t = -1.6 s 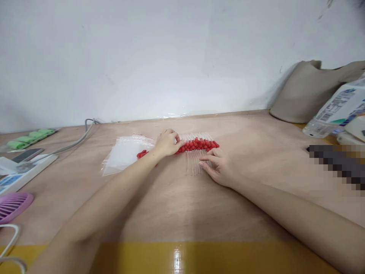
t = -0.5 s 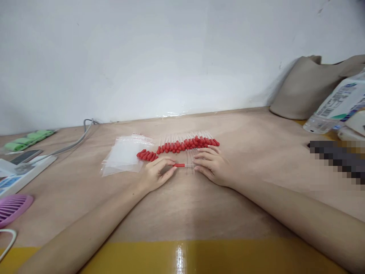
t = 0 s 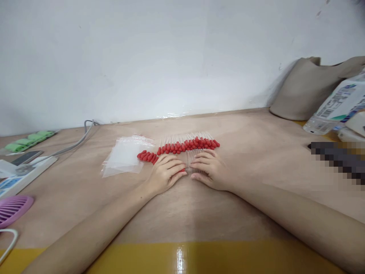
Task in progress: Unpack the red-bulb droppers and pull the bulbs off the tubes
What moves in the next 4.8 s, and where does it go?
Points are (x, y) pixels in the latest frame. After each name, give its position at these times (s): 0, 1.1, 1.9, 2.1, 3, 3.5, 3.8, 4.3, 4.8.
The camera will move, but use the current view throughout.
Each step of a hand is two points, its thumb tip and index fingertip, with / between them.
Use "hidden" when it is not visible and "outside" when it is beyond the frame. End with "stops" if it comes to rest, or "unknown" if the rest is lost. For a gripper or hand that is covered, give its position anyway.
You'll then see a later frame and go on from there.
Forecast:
red rubber dropper bulb: (182, 171) (185, 175) (137, 143) (140, 148) (139, 152) stops
clear glass dropper tube: (193, 171) (193, 174) (195, 156) (197, 157) (185, 161) (185, 166) hidden hidden hidden
left hand: (185, 173)/(188, 168) (185, 177)/(189, 174) (137, 144)/(136, 139) (141, 148)/(137, 146) (182, 174)/(186, 170) (180, 173)/(183, 167) (177, 156)/(178, 151) (178, 146)/(180, 145) (171, 168)/(176, 162)
right hand: (193, 175)/(190, 169) (197, 176)/(193, 177) (205, 162)/(198, 157) (205, 162)/(200, 160) (187, 168)/(188, 162) (190, 178)/(188, 164) (192, 188)/(184, 174) (193, 183)/(188, 171) (199, 170)/(196, 150)

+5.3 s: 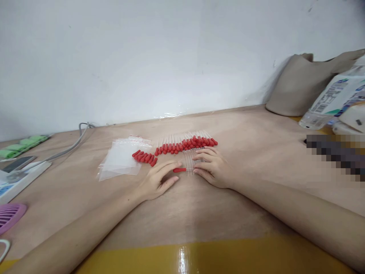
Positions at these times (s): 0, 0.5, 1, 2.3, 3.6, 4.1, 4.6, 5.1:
red rubber dropper bulb: (180, 170) (183, 171) (185, 173) (170, 163) hidden hidden hidden hidden
clear glass dropper tube: (193, 170) (193, 170) (193, 172) (207, 159) (182, 159) (184, 163) (184, 163) hidden
red rubber dropper bulb: hidden (157, 151) (157, 151) (157, 151) (157, 151) (157, 151) (158, 150) (173, 165)
clear glass dropper tube: hidden hidden hidden hidden hidden hidden (161, 141) (186, 164)
left hand: (177, 177)/(183, 166) (186, 172)/(191, 166) (186, 175)/(190, 171) (171, 164)/(174, 163) (139, 143)/(135, 147) (153, 148)/(149, 150) (158, 148)/(152, 152) (171, 166)/(170, 167)
right hand: (196, 171)/(193, 169) (193, 174)/(189, 167) (194, 174)/(191, 175) (210, 162)/(204, 159) (173, 178)/(182, 168) (183, 170)/(187, 163) (207, 161)/(205, 159) (203, 170)/(199, 151)

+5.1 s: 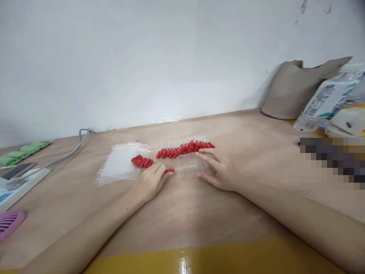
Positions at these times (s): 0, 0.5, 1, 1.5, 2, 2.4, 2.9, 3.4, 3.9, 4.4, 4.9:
red rubber dropper bulb: (171, 170) (178, 174) (181, 178) (182, 180) (177, 176) (143, 149) (138, 148) (138, 150) (140, 155) hidden hidden
clear glass dropper tube: (184, 168) (189, 173) (189, 177) (190, 179) (207, 153) (210, 157) (209, 156) (205, 160) (204, 165) (204, 165) hidden
left hand: (169, 171)/(168, 172) (181, 179)/(182, 169) (184, 178)/(187, 173) (182, 181)/(186, 178) (175, 177)/(178, 175) (144, 154)/(146, 146) (138, 154)/(134, 148) (139, 155)/(134, 150) (139, 157)/(137, 157) (139, 156)/(137, 156) (158, 156)/(158, 153)
right hand: (200, 175)/(196, 156) (190, 174)/(187, 171) (189, 177)/(185, 173) (193, 180)/(190, 179) (210, 161)/(206, 160) (216, 160)/(211, 157) (213, 158)/(209, 157) (209, 161)/(206, 164) (208, 163)/(211, 166) (212, 164)/(208, 167) (209, 161)/(205, 165)

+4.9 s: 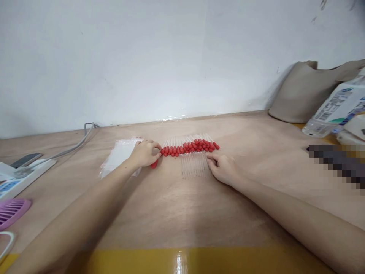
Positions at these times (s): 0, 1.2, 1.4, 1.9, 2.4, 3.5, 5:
red rubber dropper bulb: (161, 151) (172, 160) (181, 173) (183, 173) (185, 176) (174, 177) hidden
clear glass dropper tube: hidden (184, 150) (194, 167) (194, 173) (193, 176) (201, 172) (210, 161)
left hand: (160, 153)/(161, 150) (165, 165)/(169, 162) (174, 176)/(178, 175) (185, 179)/(190, 166) (187, 179)/(192, 172) (177, 181)/(180, 178) (152, 151)/(150, 152)
right hand: (211, 161)/(207, 165) (205, 163)/(202, 148) (199, 176)/(193, 163) (196, 176)/(192, 172) (193, 178)/(187, 174) (206, 175)/(200, 172) (211, 159)/(208, 159)

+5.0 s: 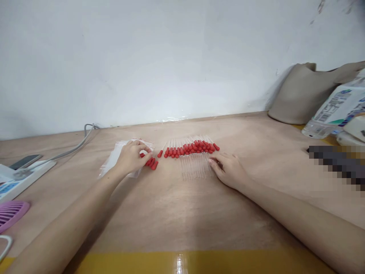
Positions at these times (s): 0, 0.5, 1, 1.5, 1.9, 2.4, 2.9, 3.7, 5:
red rubber dropper bulb: (160, 154) (159, 150) (174, 174) (184, 175) (186, 178) (184, 182) (151, 148) (140, 157) hidden
clear glass dropper tube: (165, 145) (166, 143) (190, 172) (193, 176) (194, 177) (192, 182) (208, 153) (204, 166) hidden
left hand: (152, 153)/(150, 154) (158, 147)/(153, 150) (175, 177)/(173, 176) (186, 180)/(189, 170) (187, 180)/(191, 175) (186, 185)/(188, 182) (151, 153)/(154, 147) (151, 159)/(148, 160) (176, 166)/(170, 162)
right hand: (211, 160)/(209, 161) (215, 156)/(212, 157) (204, 171)/(200, 155) (195, 176)/(191, 173) (193, 180)/(188, 175) (197, 184)/(194, 183) (214, 158)/(208, 152) (200, 172)/(200, 165) (203, 163)/(199, 159)

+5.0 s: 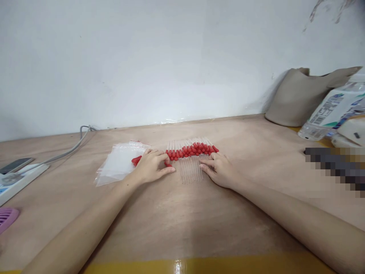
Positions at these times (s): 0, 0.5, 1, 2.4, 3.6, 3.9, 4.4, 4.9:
red rubber dropper bulb: hidden hidden hidden (184, 176) (188, 184) (187, 186) (175, 177) (132, 141)
clear glass dropper tube: hidden hidden hidden (196, 175) (195, 183) (196, 185) (214, 157) (215, 159)
left hand: (175, 169)/(169, 165) (161, 168)/(159, 170) (164, 158)/(160, 160) (178, 179)/(182, 174) (187, 186)/(192, 183) (187, 187)/(191, 184) (173, 177)/(178, 173) (132, 144)/(129, 137)
right hand: (203, 165)/(199, 162) (205, 166)/(202, 160) (205, 165)/(201, 161) (198, 177)/(194, 172) (197, 186)/(197, 187) (199, 187)/(196, 186) (218, 162)/(215, 161) (223, 164)/(218, 161)

